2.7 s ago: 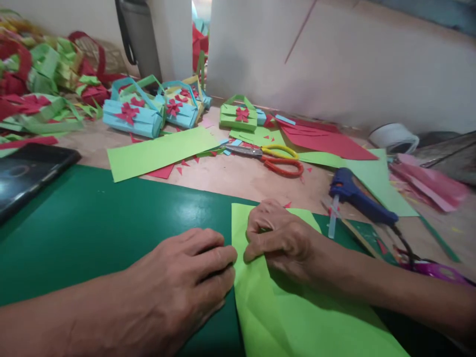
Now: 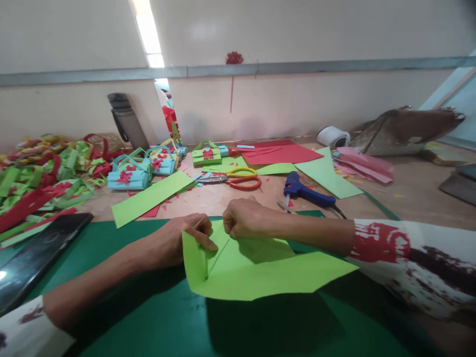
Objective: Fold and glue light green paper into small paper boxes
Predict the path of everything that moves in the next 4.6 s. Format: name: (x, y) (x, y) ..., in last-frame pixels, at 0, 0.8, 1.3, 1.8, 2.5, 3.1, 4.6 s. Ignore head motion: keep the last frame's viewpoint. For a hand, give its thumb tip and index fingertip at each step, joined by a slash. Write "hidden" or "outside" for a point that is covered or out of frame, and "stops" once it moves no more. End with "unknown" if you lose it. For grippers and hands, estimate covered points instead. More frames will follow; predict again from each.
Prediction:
large light green paper sheet: (253, 266) (253, 261) (249, 264) (256, 261) (255, 289) (237, 300) (251, 321)
right hand: (236, 232)/(232, 235) (229, 214)/(233, 213) unknown

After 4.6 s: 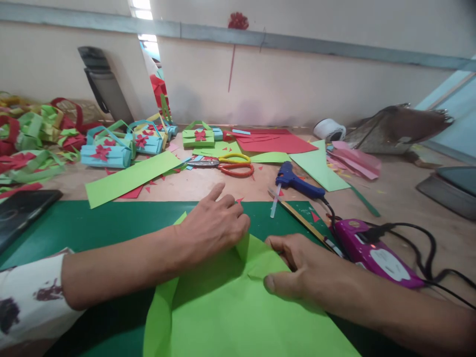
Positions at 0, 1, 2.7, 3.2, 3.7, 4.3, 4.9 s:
large light green paper sheet: (232, 305) (192, 310) (234, 285) (231, 285) (212, 285) (203, 283) (208, 284)
left hand: (238, 221)/(232, 228) (228, 240)/(225, 241) (230, 286)/(227, 296) (217, 282)/(224, 284) (205, 236)/(204, 248) (193, 227)/(210, 240) (197, 240)/(209, 245)
right hand: (265, 286)/(259, 274) (242, 264)/(255, 290) (235, 249)/(242, 239) (239, 254)/(247, 253) (236, 244)/(246, 249) (226, 257)/(232, 257) (238, 241)/(236, 247)

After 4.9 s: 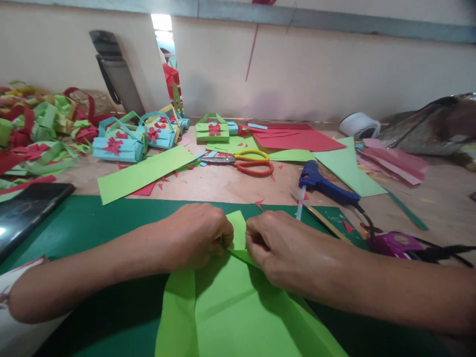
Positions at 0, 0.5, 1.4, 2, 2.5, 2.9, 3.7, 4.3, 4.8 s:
large light green paper sheet: (229, 302) (232, 300) (241, 306) (246, 308) (244, 306) (243, 305) (234, 304) (225, 300) (237, 309)
left hand: (214, 247)/(227, 254) (221, 240)/(224, 251) (225, 237)/(224, 245) (224, 241)/(222, 251) (221, 248)/(220, 254) (233, 243)/(222, 248) (219, 231)/(222, 238) (211, 226)/(218, 229) (211, 235)/(217, 248)
right hand: (264, 254)/(263, 262) (261, 247)/(266, 257) (252, 233)/(266, 247) (248, 253)/(257, 254) (257, 246)/(253, 248) (245, 253)/(249, 249) (239, 265)/(242, 246) (221, 251)/(228, 233) (243, 248)/(258, 248)

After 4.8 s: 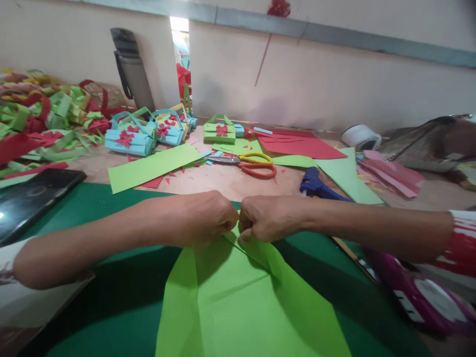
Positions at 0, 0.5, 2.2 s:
large light green paper sheet: (238, 297) (271, 295) (246, 303)
right hand: (245, 243)/(259, 244) (246, 241)/(257, 245) (279, 259)/(287, 273)

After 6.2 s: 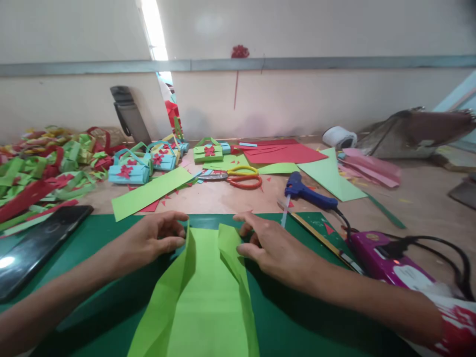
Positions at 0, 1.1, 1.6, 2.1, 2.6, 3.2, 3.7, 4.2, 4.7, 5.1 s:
large light green paper sheet: (205, 293) (223, 287) (228, 271) (230, 261) (228, 268) (212, 265) (213, 260) stops
blue hot glue gun: (302, 190) (302, 190) (302, 190) (302, 190) (300, 183) (297, 165) (267, 211) (296, 181) (289, 190) (287, 200)
left hand: (190, 241)/(194, 224) (224, 242)/(227, 237) (216, 232)/(227, 234) (218, 230)/(224, 237) (210, 229)/(226, 234) (198, 221)/(217, 225) (201, 220)/(216, 230) (202, 217)/(192, 232) (236, 188)/(234, 190) (239, 186)/(233, 197)
right hand: (241, 248)/(233, 224) (239, 251)/(225, 238) (244, 243)/(237, 225) (259, 207)/(252, 200) unknown

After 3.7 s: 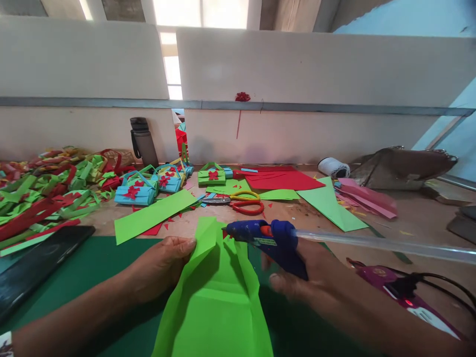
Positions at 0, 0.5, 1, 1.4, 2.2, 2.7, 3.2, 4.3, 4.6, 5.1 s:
blue hot glue gun: (271, 240) (297, 212) (291, 219) (290, 230) (291, 226) (284, 232) (284, 229) (307, 213) stops
left hand: (207, 247)/(220, 258) (206, 243)/(196, 260) (242, 217)/(239, 217) (245, 214)/(239, 224) (241, 206)/(241, 214) (250, 211)/(241, 219) (247, 216)/(240, 220) (250, 242)/(239, 242) (257, 236)/(256, 242) (256, 235)/(247, 238)
right hand: (269, 277)/(270, 274) (283, 243)/(281, 248) (275, 247)/(268, 243) (275, 257)/(265, 242) (275, 248)/(269, 238) (273, 254)/(268, 241) (274, 251)/(267, 233) (292, 232)/(284, 223) (295, 227)/(288, 221) (291, 226)/(287, 226)

